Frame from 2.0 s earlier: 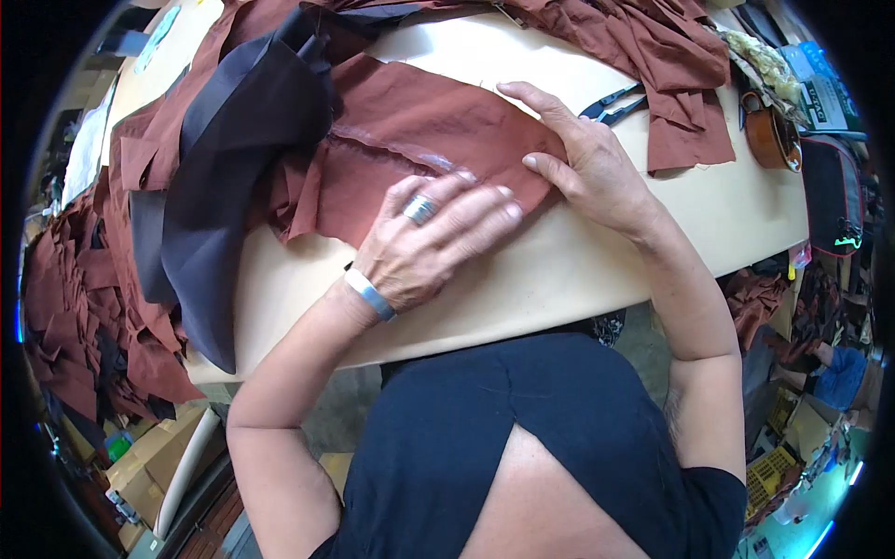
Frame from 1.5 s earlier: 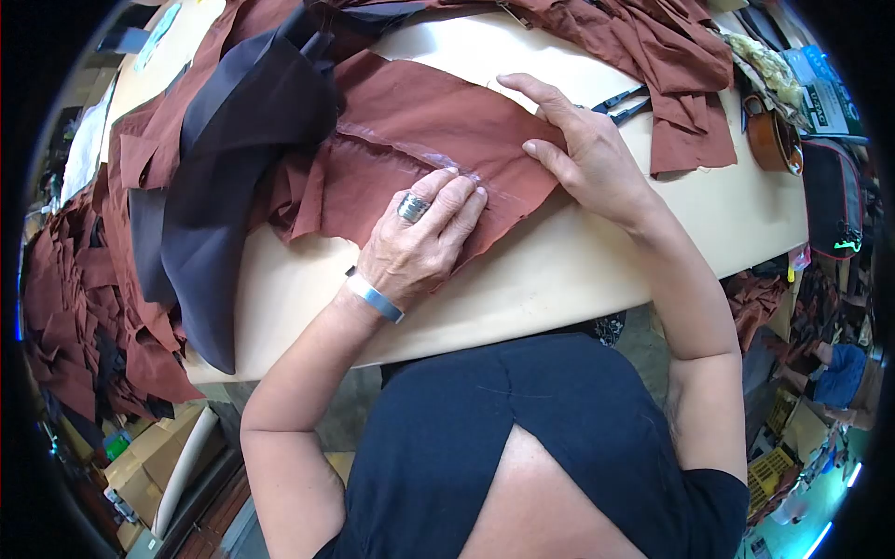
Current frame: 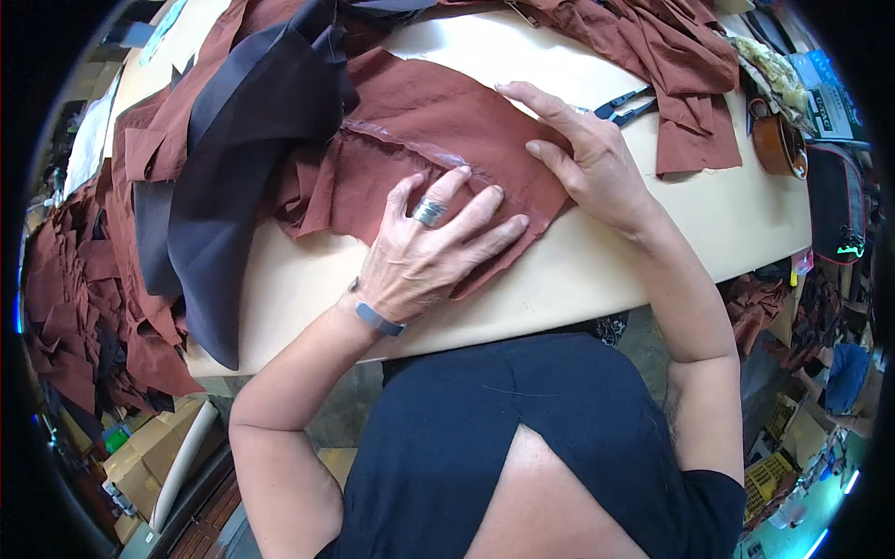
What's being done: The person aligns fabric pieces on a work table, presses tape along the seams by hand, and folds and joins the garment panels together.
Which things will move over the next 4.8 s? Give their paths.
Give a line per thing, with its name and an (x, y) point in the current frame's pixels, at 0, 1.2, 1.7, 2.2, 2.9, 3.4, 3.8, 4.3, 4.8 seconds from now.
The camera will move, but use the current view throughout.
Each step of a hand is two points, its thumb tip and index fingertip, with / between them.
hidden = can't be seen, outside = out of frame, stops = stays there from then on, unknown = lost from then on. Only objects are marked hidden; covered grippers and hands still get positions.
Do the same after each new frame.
rust-red garment piece with dark lining: (361, 144) (364, 153) (371, 157) (372, 159) (377, 160) (372, 162) stops
left hand: (476, 248)/(510, 215) (472, 274)/(498, 256) (454, 261)/(479, 233) (459, 269)/(490, 249) (460, 269)/(483, 245) (448, 264)/(464, 235) (451, 265)/(466, 241) (434, 245)/(465, 209) (436, 248)/(451, 217)
right hand: (535, 146)/(507, 88) (520, 133)/(486, 70) (519, 138)/(486, 74) (517, 136)/(482, 69) (538, 228)/(507, 116) (501, 135)/(474, 62) (510, 133)/(476, 67) (510, 134)/(476, 71) (506, 121)/(472, 64)

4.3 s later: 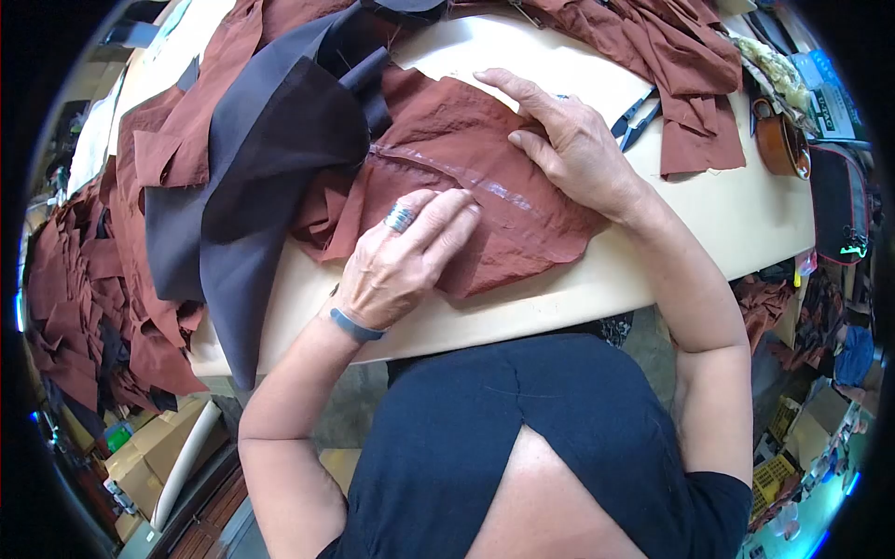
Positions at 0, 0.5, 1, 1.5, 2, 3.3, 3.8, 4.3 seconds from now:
left hand: (440, 245)/(471, 209) (442, 248)/(457, 217) (437, 243)/(465, 209) (437, 237)/(448, 215) (440, 254)/(467, 234) (420, 229)/(440, 210) (414, 223)/(431, 198) (418, 235)/(450, 214)
right hand: (516, 134)/(482, 71) (512, 121)/(478, 64) (509, 122)/(479, 63) (497, 112)/(459, 48) (498, 115)/(462, 57) (568, 207)/(524, 106) (484, 108)/(455, 42) (485, 108)/(449, 40)

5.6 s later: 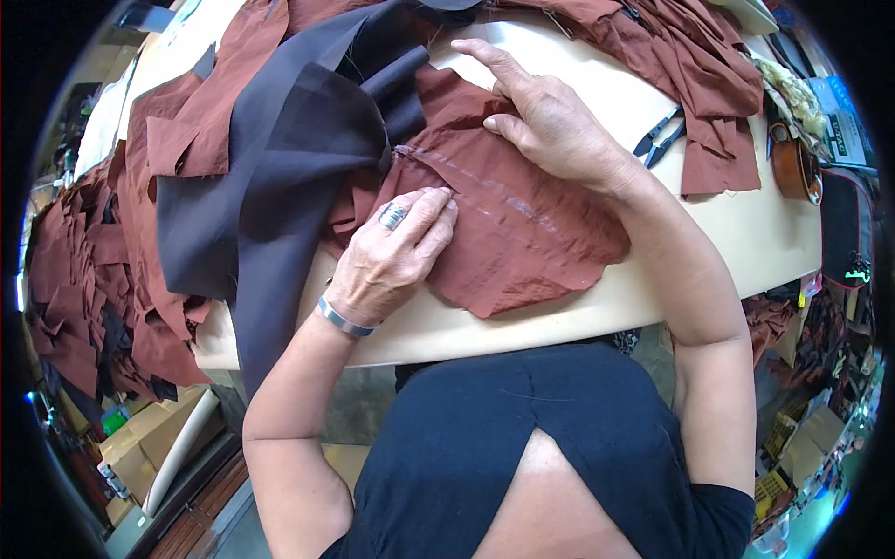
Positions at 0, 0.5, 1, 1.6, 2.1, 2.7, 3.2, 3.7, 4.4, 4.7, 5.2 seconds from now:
left hand: (426, 240)/(454, 204) (427, 243)/(451, 205) (435, 238)/(450, 213) (440, 248)/(461, 229) (444, 248)/(469, 226) (422, 232)/(440, 197) (429, 241)/(454, 219) (385, 188)/(396, 170) (384, 153)/(375, 146) stops
right hand: (490, 117)/(464, 42) (490, 117)/(459, 44) (487, 114)/(466, 48) (509, 200)/(468, 87) (532, 177)/(520, 63) (476, 113)/(449, 48) (479, 113)/(448, 52) (479, 201)/(419, 164) (473, 215)/(421, 201) (470, 211)/(419, 197) (457, 216)/(409, 189)

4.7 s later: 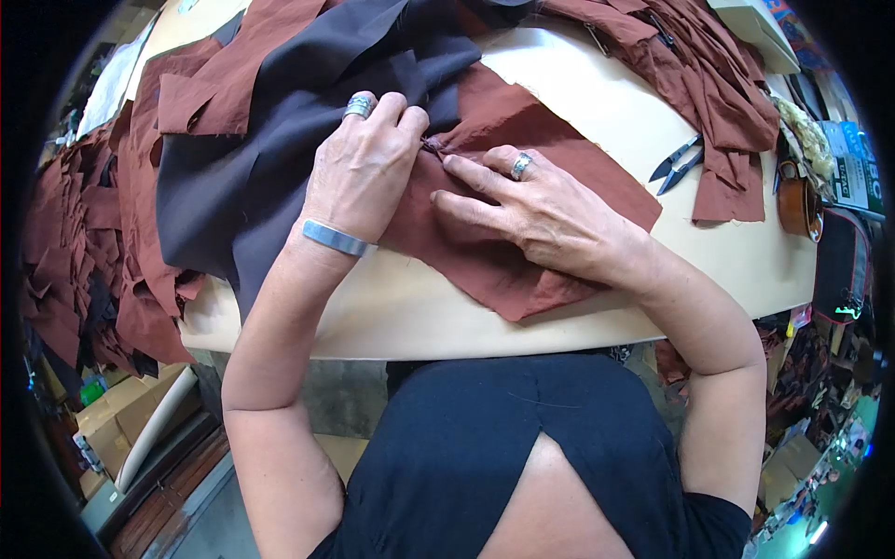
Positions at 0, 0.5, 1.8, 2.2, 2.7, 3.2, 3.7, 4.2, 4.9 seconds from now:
rust-red garment piece with dark lining: (428, 148) (432, 144) (452, 142) (400, 146) (403, 143) (406, 176) (382, 226) (320, 115) (253, 164)
left hand: (410, 139)/(406, 130) (413, 143)/(407, 131) (439, 288)/(449, 165) (439, 197)/(433, 223) (470, 218)/(457, 216) (474, 257)/(472, 240) (503, 346)/(490, 318) (119, 181)/(131, 139) (385, 130)/(368, 118)
right hand: (493, 212)/(445, 192) (481, 216)/(435, 182) (672, 192)/(669, 162) (557, 30)/outside (544, 17)/outside (586, 76)/(566, 42) (302, 113)/(223, 82) (614, 244)/(581, 182) (582, 194)/(552, 130)

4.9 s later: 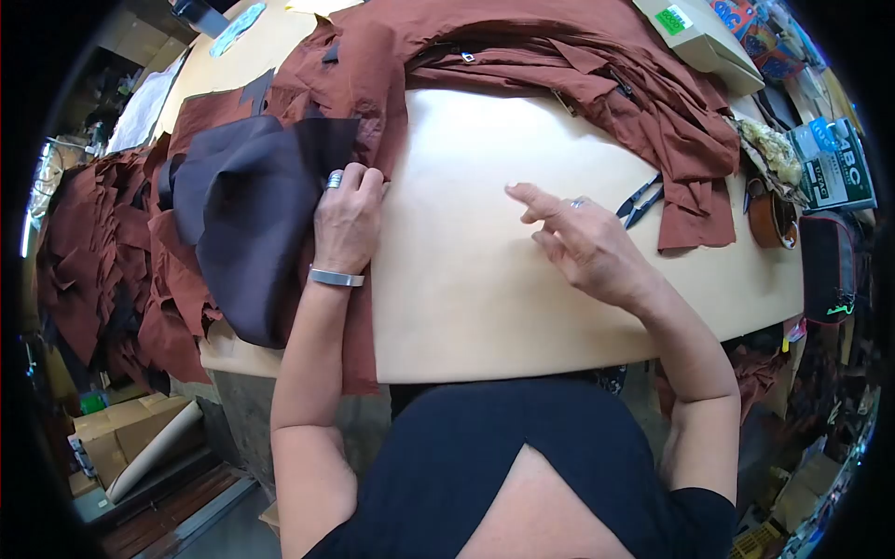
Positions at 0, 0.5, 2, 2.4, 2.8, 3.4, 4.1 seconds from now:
rust-red garment piece with dark lining: (287, 210) (380, 239) (409, 241) (411, 236) stops
left hand: (392, 190)/(379, 180) (420, 313)/(432, 300) (513, 287)/(535, 263) (508, 260)/(518, 238) (512, 253)/(519, 243) (513, 260)/(526, 251) (533, 261)/(559, 250)
right hand: (545, 236)/(512, 186) (526, 198)/(513, 131) (549, 201)/(535, 152) (549, 204)/(535, 158) (551, 204)/(534, 159) (549, 201)/(532, 168) (552, 198)/(536, 162)

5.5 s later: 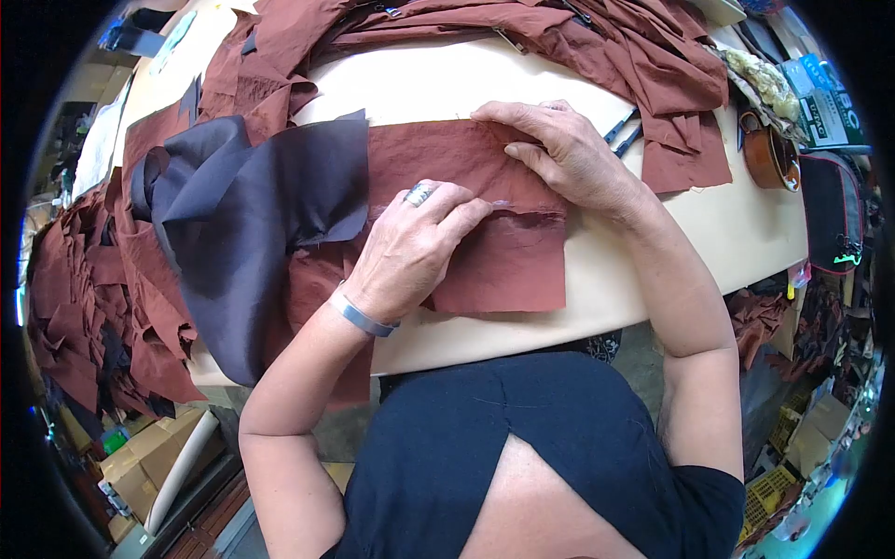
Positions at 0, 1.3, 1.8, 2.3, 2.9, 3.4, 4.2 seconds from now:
left hand: (461, 223)/(484, 204) (456, 232)/(464, 220) (462, 232)/(468, 224) (443, 228)/(452, 214) (419, 230)/(430, 217) (402, 237)/(412, 221) (378, 223)/(386, 212)
right hand: (510, 146)/(478, 112) (509, 145)/(477, 109) (513, 147)/(479, 114) (522, 154)/(480, 115) stops

